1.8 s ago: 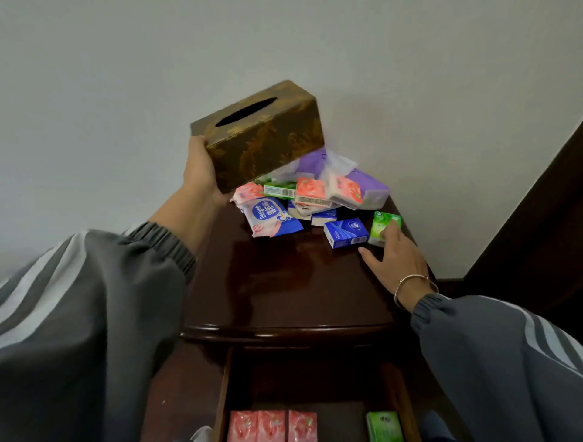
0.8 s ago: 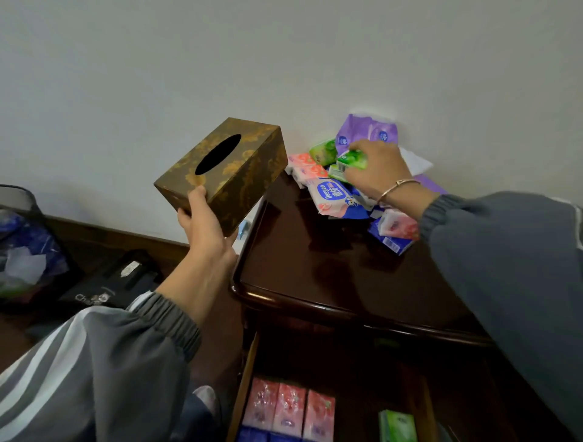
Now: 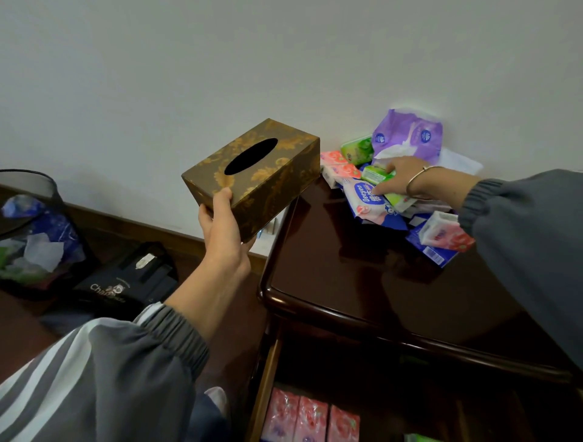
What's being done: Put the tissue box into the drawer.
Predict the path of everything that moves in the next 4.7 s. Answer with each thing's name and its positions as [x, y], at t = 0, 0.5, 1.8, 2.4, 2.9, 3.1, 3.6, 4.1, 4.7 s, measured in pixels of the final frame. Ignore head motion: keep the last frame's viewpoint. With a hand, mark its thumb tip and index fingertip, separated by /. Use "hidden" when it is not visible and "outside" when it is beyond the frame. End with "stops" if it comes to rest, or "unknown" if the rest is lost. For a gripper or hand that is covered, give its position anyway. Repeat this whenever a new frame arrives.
brown floral tissue box: [254, 175] [257, 184] [255, 370] outside [282, 404] [272, 401] [275, 404] stops
green pocket tissue pack: [393, 194] [392, 198] outside outside outside [425, 439] outside [401, 435] [382, 441]
green pocket tissue pack: [374, 176] [368, 176] outside outside outside outside outside outside hidden
left hand: [227, 193]/[222, 197] [230, 201]/[220, 203] [147, 383]/[184, 359] [278, 436]/[266, 433] [220, 412]/[224, 397] [209, 409]/[215, 397] [212, 411]/[216, 398] [216, 409]/[219, 397] [216, 397]/[226, 402]
right hand: [371, 194]/[380, 174] [363, 195]/[377, 180] outside outside outside/[406, 436] [410, 421]/[428, 416] outside [394, 412]/[404, 408] [375, 433]/[369, 400]

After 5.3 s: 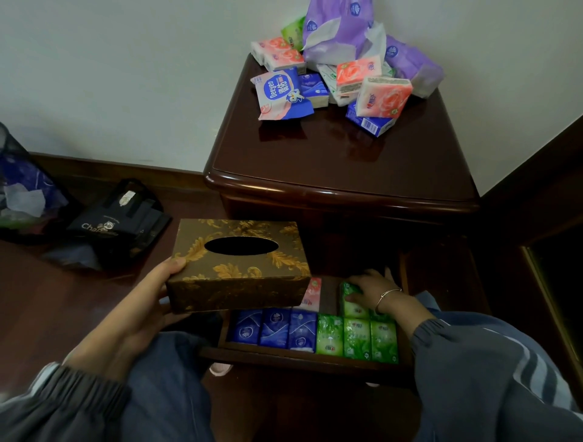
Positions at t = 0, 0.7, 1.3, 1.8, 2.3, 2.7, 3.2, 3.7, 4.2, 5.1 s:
brown floral tissue box: [239, 263] [269, 273] [303, 273] [310, 255] [308, 254] [294, 246] stops
left hand: [182, 264]/[192, 262] [213, 271]/[222, 275] [225, 273]/[223, 272] [242, 307]/[244, 304] [245, 306]/[247, 303] [247, 305]/[249, 301] [245, 303]/[246, 299] [238, 308]/[241, 304] [213, 174]/[221, 164] [392, 104]/[356, 52]
right hand: [344, 295]/[342, 278] [334, 269]/[330, 284] [350, 271]/[352, 285] [350, 241]/[351, 257] [348, 242]/[346, 252] [328, 261]/[329, 259] [331, 273]/[328, 265] [347, 286]/[341, 268] [403, 163]/[427, 141] [407, 171]/[419, 149]

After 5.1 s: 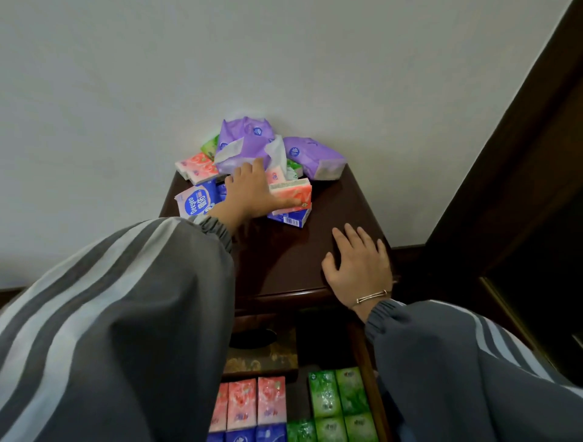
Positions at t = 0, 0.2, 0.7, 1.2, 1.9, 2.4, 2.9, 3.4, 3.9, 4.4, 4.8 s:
pink pocket tissue pack: [291, 195] [294, 198] [271, 214] [286, 406] [289, 408] [314, 383] [303, 392] [294, 398] [289, 403] [258, 417] [239, 423]
pink pocket tissue pack: [275, 177] [278, 178] [258, 235] [259, 410] [265, 404] [315, 409] hidden hidden hidden [284, 393] [298, 394]
left hand: [300, 199]/[261, 161] [303, 201]/[265, 174] [275, 216]/[249, 218] [293, 413]/[277, 391] [266, 420]/[274, 405] [194, 418]/[169, 403] [213, 437]/[189, 423] [215, 437]/[182, 420] [221, 425]/[188, 386] [244, 389]/[260, 397] [223, 402]/[220, 402]
right hand: [330, 255]/[337, 230] [330, 255]/[336, 230] [332, 248]/[337, 237] [302, 400]/[291, 390] [292, 384]/[291, 383] [316, 364]/[320, 360] [304, 375]/[307, 368] [297, 384]/[304, 369] [279, 436]/[283, 383] [263, 441]/[248, 390] [292, 392]/[309, 386]

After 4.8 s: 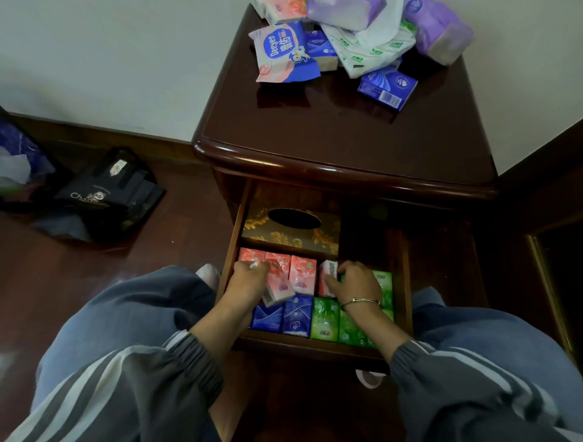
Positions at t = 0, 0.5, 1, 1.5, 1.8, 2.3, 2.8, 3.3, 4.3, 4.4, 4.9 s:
pink pocket tissue pack: [277, 283] [281, 283] [283, 282] [313, 280] [329, 284] [327, 278] stops
left hand: [268, 261]/[260, 262] [270, 261]/[264, 259] [274, 261]/[268, 259] [294, 263]/[289, 256] [254, 266]/[232, 250] [255, 273]/[227, 250] [253, 274]/[226, 250] [247, 277]/[235, 256] [244, 269]/[237, 255] [231, 247]/[209, 228] [223, 202]/[225, 170]
right hand: [324, 275]/[340, 275] [329, 278]/[337, 288] [338, 290]/[332, 290] [314, 280]/[317, 273] [330, 281]/[337, 292] [332, 280]/[337, 267] [338, 302]/[332, 272] [360, 274]/[360, 255] [371, 270]/[369, 253] [418, 245]/[427, 226] [453, 243]/[461, 207]

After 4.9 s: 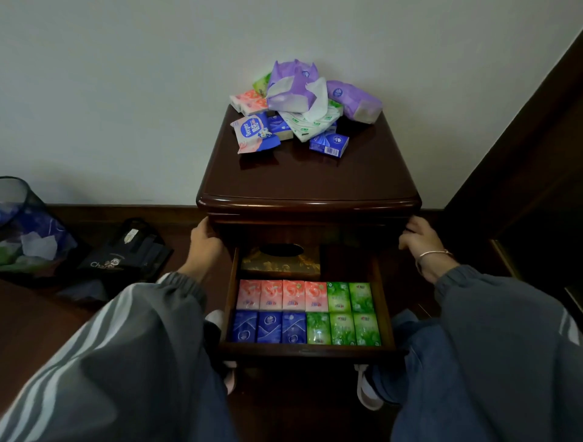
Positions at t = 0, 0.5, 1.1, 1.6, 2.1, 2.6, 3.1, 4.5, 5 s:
wooden drawer: [310, 230] [309, 273] [310, 275] [310, 278] [321, 277] stops
opened purple soft tissue pack: [291, 86] [291, 86] [291, 86] [291, 86] [291, 86] [291, 86] [295, 84] [205, 86] [268, 276]
white and green soft tissue pack: [311, 119] [311, 119] [311, 119] [311, 119] [311, 119] [311, 119] [311, 119] [318, 71] [342, 196]
left hand: [223, 240]/[222, 216] [217, 288]/[228, 274] [291, 315]/[278, 333] [285, 315]/[264, 336] [261, 187]/[253, 165] [290, 132]/[276, 107] [280, 107]/[285, 90] [190, 118]/[186, 116] [257, 312]/[255, 307]
right hand: [401, 245]/[403, 219] [378, 322]/[375, 283] [335, 327]/[345, 321] [345, 323]/[343, 318] [349, 176]/[368, 158] [347, 178]/[360, 161] [349, 179]/[361, 162] [335, 88]/[331, 87] [387, 237]/[384, 227]

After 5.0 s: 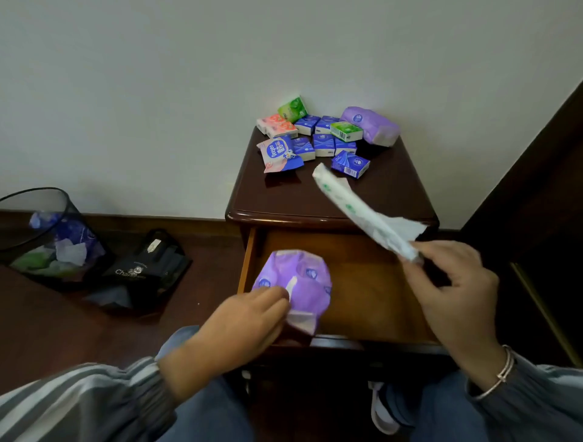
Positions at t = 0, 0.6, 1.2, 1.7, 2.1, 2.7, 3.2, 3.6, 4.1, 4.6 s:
opened purple soft tissue pack: [293, 287] [275, 299] hidden hidden hidden hidden hidden hidden hidden hidden
white and green soft tissue pack: [366, 215] [311, 268] [283, 283] [278, 282] [294, 289] stops
blue pocket tissue pack: [351, 164] [351, 164] [351, 164] [351, 164] [351, 164] [351, 164] [351, 164] [359, 172] [362, 194] [359, 192]
blue pocket tissue pack: [303, 148] [303, 148] [303, 148] [303, 148] [303, 148] [303, 148] [299, 146] [300, 151] [305, 169] [299, 164]
blue pocket tissue pack: [324, 145] [324, 145] [324, 145] [324, 145] [324, 145] [324, 145] [324, 138] [328, 145] [335, 167] [337, 173]
blue pocket tissue pack: [345, 147] [345, 147] [345, 147] [345, 147] [345, 147] [345, 147] [345, 147] [351, 150] [360, 167] [361, 168]
left hand: [284, 321]/[281, 316] [250, 285]/[235, 264] [244, 280]/[248, 276] [253, 287]/[251, 268] [251, 281]/[245, 262] [286, 189]/[284, 171] [351, 151]/[337, 138] [359, 164]/[345, 147] [358, 182]/[350, 167] [326, 166]/[303, 153]
right hand: [410, 255]/[407, 246] [304, 310]/[308, 299] [324, 275]/[336, 257] [293, 300]/[290, 283] [333, 266]/[338, 252] [363, 193]/[380, 180] [370, 196]/[379, 181] [373, 195]/[382, 179] [368, 189]/[373, 180] [366, 192]/[375, 188]

